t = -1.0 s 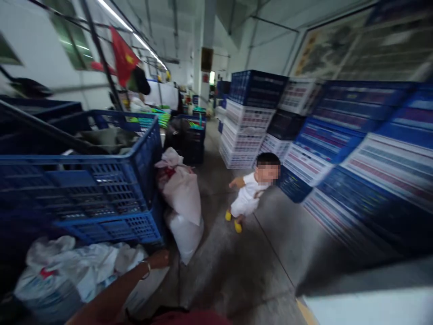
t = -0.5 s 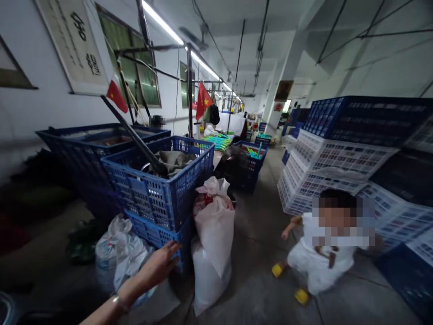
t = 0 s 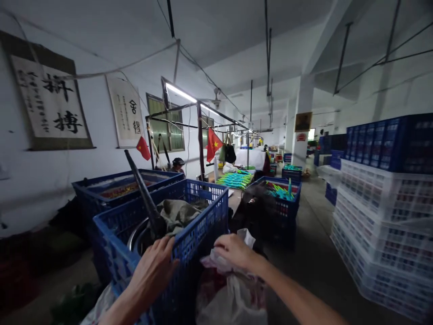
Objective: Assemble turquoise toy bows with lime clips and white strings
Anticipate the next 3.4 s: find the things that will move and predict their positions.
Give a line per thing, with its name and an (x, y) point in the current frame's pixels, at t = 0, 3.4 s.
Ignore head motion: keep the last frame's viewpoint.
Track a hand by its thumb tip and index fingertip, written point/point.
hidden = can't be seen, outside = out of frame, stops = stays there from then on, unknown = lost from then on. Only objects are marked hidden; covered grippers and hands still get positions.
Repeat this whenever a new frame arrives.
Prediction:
left hand: (173, 256)/(175, 238) outside

